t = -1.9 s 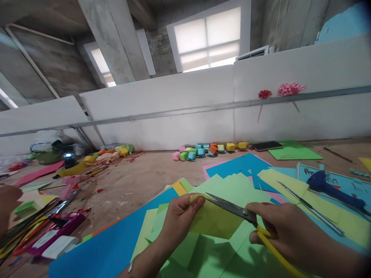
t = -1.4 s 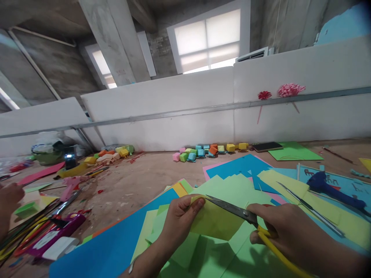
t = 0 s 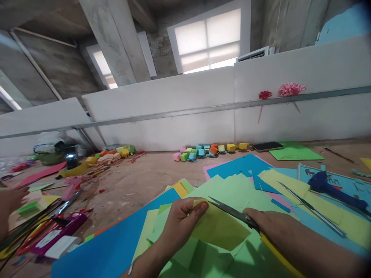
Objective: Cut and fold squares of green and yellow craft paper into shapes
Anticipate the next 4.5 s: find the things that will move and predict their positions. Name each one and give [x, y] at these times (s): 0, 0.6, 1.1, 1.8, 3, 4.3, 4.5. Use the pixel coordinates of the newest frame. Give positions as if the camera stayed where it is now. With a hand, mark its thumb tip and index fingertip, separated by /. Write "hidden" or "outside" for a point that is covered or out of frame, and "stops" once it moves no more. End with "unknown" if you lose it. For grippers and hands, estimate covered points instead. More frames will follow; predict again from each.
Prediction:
creased yellow paper square: [220, 227] [225, 244] [225, 246] [225, 247] [224, 251] stops
left hand: [208, 203]/[208, 217] [215, 213]/[214, 230] [214, 214]/[212, 231] [215, 215]/[215, 229] [220, 220]/[202, 234] [221, 222]/[215, 239] [221, 222]/[210, 238]
right hand: [260, 242]/[243, 222] [263, 229]/[242, 220] [263, 234]/[251, 235] [263, 231]/[252, 235] [259, 236]/[243, 230] [257, 226]/[242, 219] [260, 225]/[242, 217]

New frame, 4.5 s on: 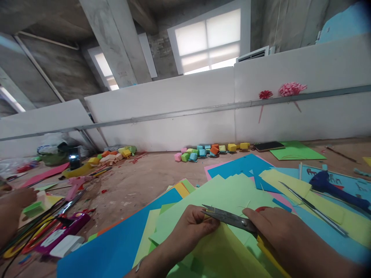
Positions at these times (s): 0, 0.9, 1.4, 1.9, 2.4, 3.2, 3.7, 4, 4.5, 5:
yellow and red handled scissors: [256, 231] [255, 232] [256, 231] [257, 232] [256, 233] [255, 223] [281, 186] [277, 194] [294, 204] [294, 204]
creased yellow paper square: [226, 250] [226, 251] [226, 250] [226, 251] [226, 252] [225, 251] [219, 233] [224, 250] [233, 248] [234, 239]
left hand: [223, 221]/[212, 237] [223, 221]/[210, 237] [223, 221]/[211, 236] [225, 220]/[211, 236] [223, 222]/[205, 233] [223, 219]/[219, 236] [214, 201]/[212, 213] [219, 209]/[220, 216] [217, 204]/[215, 208] [187, 178]/[187, 185]
right hand: [261, 225]/[244, 217] [267, 228]/[243, 216] [269, 228]/[244, 214] [267, 228]/[245, 217] [263, 231]/[244, 220] [257, 223]/[252, 222] [284, 185]/[281, 181] [271, 196]/[270, 197] [243, 225]/[258, 237] [242, 219]/[254, 230]

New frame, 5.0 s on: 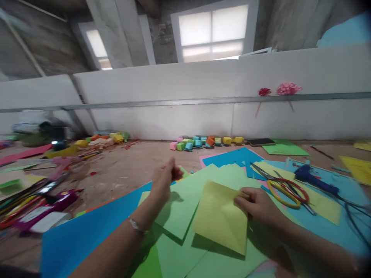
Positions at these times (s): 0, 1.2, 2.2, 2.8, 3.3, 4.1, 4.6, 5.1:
creased yellow paper square: [223, 215] [205, 192] [204, 189] [198, 185] [196, 184] [195, 180] stops
slim metal craft knife: [301, 202] hidden hidden hidden [252, 139] [229, 175] [230, 177] [229, 180]
left hand: [182, 160]/[181, 168] [198, 176]/[196, 172] [196, 173]/[192, 166] [191, 171]/[188, 164] [189, 172]/[186, 163] [187, 170]/[181, 161] stops
right hand: [231, 199]/[241, 208] [304, 202]/[297, 188] unknown

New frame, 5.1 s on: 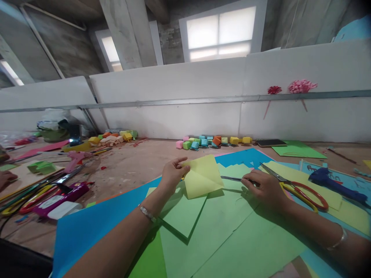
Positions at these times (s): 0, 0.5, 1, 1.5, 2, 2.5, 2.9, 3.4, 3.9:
creased yellow paper square: [203, 176] [223, 191] stops
slim metal craft knife: [239, 180] [252, 193] [254, 200] [253, 202] [253, 205] [249, 210] [244, 212] [245, 210] [239, 215]
left hand: [194, 166]/[188, 158] [209, 179]/[209, 166] [229, 207]/[235, 196] [229, 208]/[235, 197] [229, 209]/[236, 198] [230, 210]/[237, 200] [230, 209]/[236, 195] [219, 221]/[224, 202] [218, 220]/[224, 200]
right hand: [243, 179]/[242, 182] [254, 191]/[250, 195] [261, 197]/[251, 201] [266, 201]/[257, 206] [270, 205]/[257, 208] [264, 212]/[251, 215] [259, 215]/[245, 217] [258, 211]/[248, 216] [253, 214]/[241, 220]

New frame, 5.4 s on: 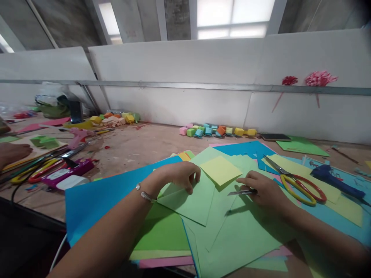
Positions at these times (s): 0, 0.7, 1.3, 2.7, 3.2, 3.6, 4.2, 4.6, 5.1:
slim metal craft knife: [243, 192] [248, 187] [257, 180] [246, 186] [247, 187] [247, 189] [249, 192] [247, 194] [242, 199]
light green paper square: [190, 198] [219, 202] [222, 198] [212, 185] [212, 198] stops
left hand: [190, 194]/[198, 184] [215, 197]/[227, 193] [222, 179]/[220, 168] [209, 168]/[213, 153] [217, 205]/[222, 186] [215, 212]/[227, 189] [214, 212]/[227, 195] [210, 220]/[226, 195] [208, 221]/[226, 195]
right hand: [245, 187]/[235, 184] [242, 184]/[236, 182] [250, 194]/[254, 193] [253, 184]/[242, 183] [252, 187]/[241, 186] [256, 186]/[244, 187] [258, 190]/[245, 192] [257, 190]/[246, 192] unknown

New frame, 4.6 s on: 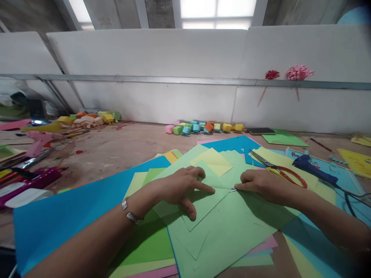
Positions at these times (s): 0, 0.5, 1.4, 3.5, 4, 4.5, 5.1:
slim metal craft knife: [235, 190] [230, 196] [219, 208] [276, 186] stops
light green paper square: [199, 201] [199, 201] [199, 201] [199, 186] [198, 197] [201, 198] [208, 176]
left hand: [197, 222]/[214, 193] [195, 223]/[214, 193] [194, 221]/[214, 193] [187, 159]/[180, 171] [184, 183]/[187, 174] [190, 173]/[190, 174] [190, 149]/[186, 156]

